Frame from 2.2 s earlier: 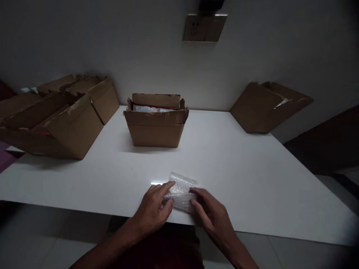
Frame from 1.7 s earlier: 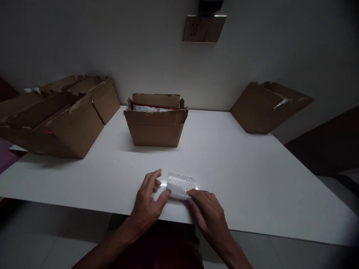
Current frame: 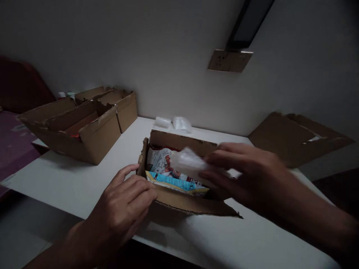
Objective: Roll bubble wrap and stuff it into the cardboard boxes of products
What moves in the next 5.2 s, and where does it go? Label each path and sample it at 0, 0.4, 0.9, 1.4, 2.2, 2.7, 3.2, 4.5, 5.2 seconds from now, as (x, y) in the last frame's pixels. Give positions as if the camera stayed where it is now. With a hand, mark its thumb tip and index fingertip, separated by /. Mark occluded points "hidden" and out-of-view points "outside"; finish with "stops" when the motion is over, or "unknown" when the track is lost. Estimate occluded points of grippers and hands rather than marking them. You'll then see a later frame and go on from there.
bubble wrap sheet: (192, 164) (172, 173) (226, 182) (226, 182) (226, 182) hidden hidden hidden hidden
cardboard box with white and blue packets: (182, 178) (176, 173) (179, 175) (231, 185) (193, 179) outside hidden (336, 177) (336, 177)
cardboard box with red packets: (85, 133) (85, 133) (85, 133) (85, 133) (85, 133) (85, 133) (85, 133) (141, 157) (155, 166)
left hand: (147, 197)/(160, 198) (149, 188)/(161, 185) (145, 186)/(138, 165) (182, 188)/(178, 167) (164, 177)/(159, 164) (189, 199)/(189, 183) (187, 205)/(193, 196) (117, 169)/(134, 157) (138, 182)/(133, 172)
right hand: (192, 170)/(198, 172) (175, 166)/(176, 165) (226, 204)/(224, 184) (243, 217)/(244, 216) (218, 215)/(234, 169) outside unknown

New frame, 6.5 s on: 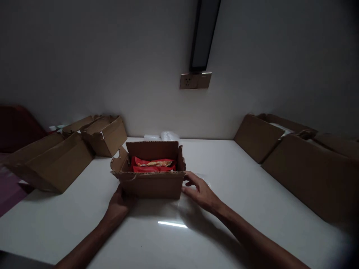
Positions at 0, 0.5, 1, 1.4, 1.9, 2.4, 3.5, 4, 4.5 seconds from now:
cardboard box with red packets: (151, 173) (161, 165) (158, 167) stops
bubble wrap sheet: (202, 179) (198, 184) (214, 229) (198, 251) (197, 255) (203, 233) (206, 238) (206, 254) (201, 268)
left hand: (136, 192)/(130, 181) (143, 185)/(138, 173) (149, 227)/(142, 199) (187, 253)/(183, 220) (186, 262)/(186, 253) (184, 263)/(187, 231) (197, 251)/(200, 236) (190, 244)/(194, 239) (192, 261)/(186, 221)
right hand: (183, 185)/(177, 170) (207, 189)/(204, 188) (232, 222)/(231, 223) (236, 218)/(234, 215) (224, 237)/(213, 216) (211, 248)/(210, 227) outside/(212, 257) outside/(214, 257) outside/(210, 258)

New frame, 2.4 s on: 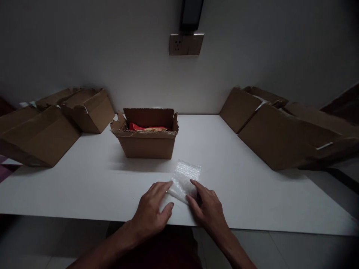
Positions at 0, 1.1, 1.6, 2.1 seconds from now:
bubble wrap sheet: (185, 182) (186, 185) (186, 195) (181, 202)
left hand: (169, 202)/(172, 182) (180, 194)/(183, 185) (175, 191)/(178, 188) (175, 200)/(172, 176)
right hand: (190, 192)/(190, 179) (197, 203)/(191, 197) (194, 206)/(192, 196) (191, 210)/(189, 197)

